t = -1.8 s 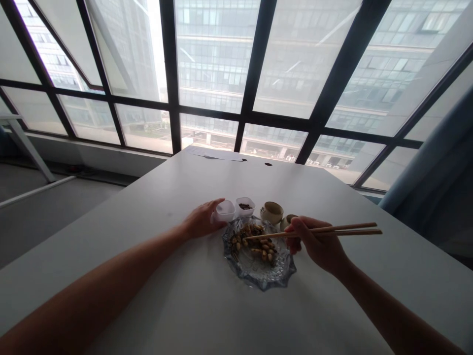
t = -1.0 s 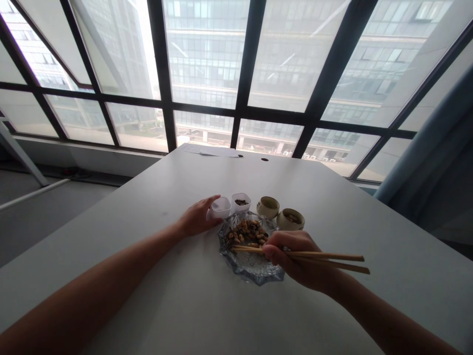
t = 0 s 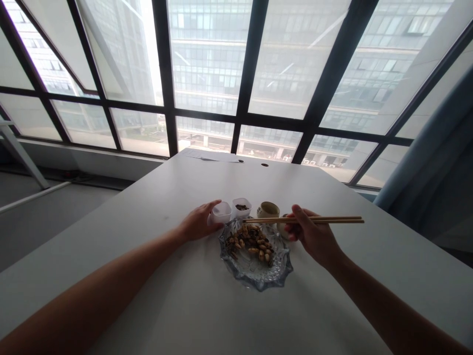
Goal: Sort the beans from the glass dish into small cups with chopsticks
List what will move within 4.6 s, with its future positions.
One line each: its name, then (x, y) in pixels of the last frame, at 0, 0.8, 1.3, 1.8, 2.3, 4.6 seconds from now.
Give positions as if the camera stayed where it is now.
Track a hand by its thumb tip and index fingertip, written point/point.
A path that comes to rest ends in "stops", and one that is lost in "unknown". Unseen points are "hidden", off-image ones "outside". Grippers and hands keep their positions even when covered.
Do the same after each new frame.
pair of wooden chopsticks: (304, 220) (329, 238) (260, 229) (294, 247) (303, 238) (324, 261)
right hand: (293, 206)/(288, 218) (293, 223)/(292, 236) (241, 224)/(244, 228) (267, 241)/(274, 258) (276, 230)/(279, 247) (285, 242)/(289, 244)

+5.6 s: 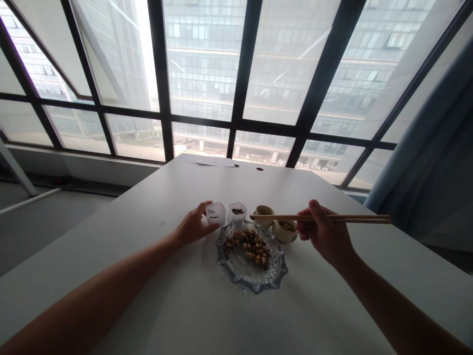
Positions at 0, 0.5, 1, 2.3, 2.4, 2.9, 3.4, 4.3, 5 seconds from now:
pair of wooden chopsticks: (321, 218) (323, 215) (268, 232) (277, 242) (285, 237) (301, 228) (296, 241) (294, 238) (295, 248)
small dark bean: (252, 217) (258, 204) (214, 206) hidden hidden hidden hidden hidden hidden
right hand: (310, 200)/(301, 214) (319, 196)/(308, 211) (245, 219)/(244, 229) (256, 232)/(261, 251) (259, 229)/(264, 246) (274, 223)/(279, 238) (267, 239)/(274, 254) (266, 234)/(273, 250) (263, 243)/(273, 260)

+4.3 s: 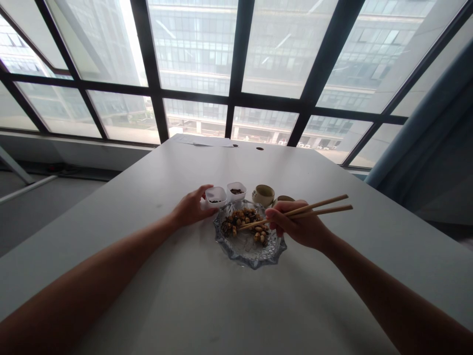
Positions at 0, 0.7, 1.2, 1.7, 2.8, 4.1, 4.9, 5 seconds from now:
pair of wooden chopsticks: (296, 215) (297, 225) (303, 222) (294, 237) (305, 198) (292, 229) (297, 222) (300, 222)
right hand: (266, 212)/(273, 228) (262, 222)/(273, 238) (265, 212)/(274, 228) (259, 225)/(275, 238) (289, 182)/(283, 199) (262, 218)/(274, 233) (268, 209)/(275, 228) (269, 208)/(277, 228)

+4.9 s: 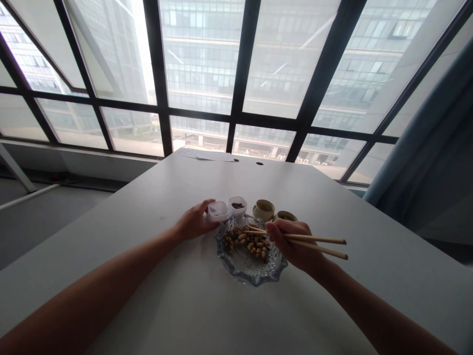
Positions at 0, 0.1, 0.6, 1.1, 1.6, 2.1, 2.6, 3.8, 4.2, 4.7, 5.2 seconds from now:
pair of wooden chopsticks: (296, 239) (298, 238) (299, 244) (307, 231) (306, 233) (290, 241) (310, 231) (323, 220) (330, 214) (383, 220) (384, 226)
small brown bean: hidden hidden hidden hidden hidden hidden hidden (251, 213) (256, 206) (297, 207) (302, 215)
left hand: (218, 224)/(215, 201) (218, 224)/(215, 201) (218, 224)/(215, 201) (217, 223)/(215, 201) (217, 223)/(214, 201) (218, 223)/(215, 201) (217, 223)/(215, 201) (215, 222)/(215, 200) (216, 221)/(212, 199) (276, 224)/(275, 210) (285, 233)/(279, 225)
right hand: (268, 225)/(276, 244) (270, 224)/(278, 244) (268, 227)/(282, 247) (279, 214)/(277, 232) (278, 216)/(277, 233) (263, 229)/(268, 247) (285, 214)/(279, 232) (303, 201)/(290, 217) (316, 194)/(298, 211) (368, 196)/(341, 212) (365, 204)/(341, 219)

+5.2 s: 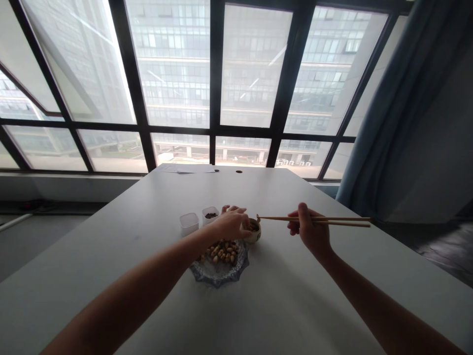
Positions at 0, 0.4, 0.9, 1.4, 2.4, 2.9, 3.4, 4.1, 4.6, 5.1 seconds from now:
pair of wooden chopsticks: (315, 220) (294, 224) (262, 224) (259, 246) (266, 249) (264, 286) (275, 286) (275, 280) (274, 256) (279, 254)
left hand: (251, 236)/(247, 229) (194, 220)/(191, 210) (192, 228)/(188, 213) (193, 228)/(189, 213) (188, 234)/(181, 217) (188, 235)/(184, 215) (187, 234)/(185, 215) (188, 230)/(183, 212) (188, 229)/(182, 210) (214, 219)/(210, 201)
right hand: (299, 203)/(289, 218) (277, 211)/(272, 229) (240, 216)/(242, 229) (231, 244)/(240, 254) (259, 232)/(249, 243) (246, 283)/(238, 266) (256, 277)/(245, 264) (256, 267)/(246, 265) (268, 240)/(257, 249) (271, 237)/(259, 248)

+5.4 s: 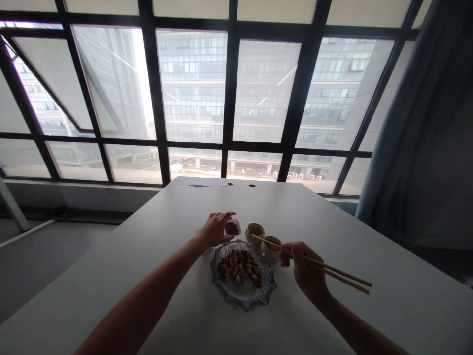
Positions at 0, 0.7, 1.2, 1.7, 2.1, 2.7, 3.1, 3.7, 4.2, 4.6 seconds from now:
pair of wooden chopsticks: (311, 261) (281, 256) (284, 253) (271, 280) (273, 272) (289, 281) (292, 268) (245, 236) (268, 257) (277, 265)
left hand: (233, 239)/(236, 217) (233, 236)/(231, 217) (211, 239)/(205, 224) (213, 244)/(206, 226) (213, 244)/(206, 227) (212, 244)/(206, 227) (210, 249)/(207, 229) stops
right hand: (293, 246)/(283, 251) (263, 244)/(268, 265) (265, 244)/(269, 258) (245, 274)/(250, 284) (252, 261)/(255, 273) (262, 261)/(266, 266) (268, 253)/(267, 262) (233, 227)/(232, 239) (248, 252)/(254, 265) (259, 261)/(263, 276)

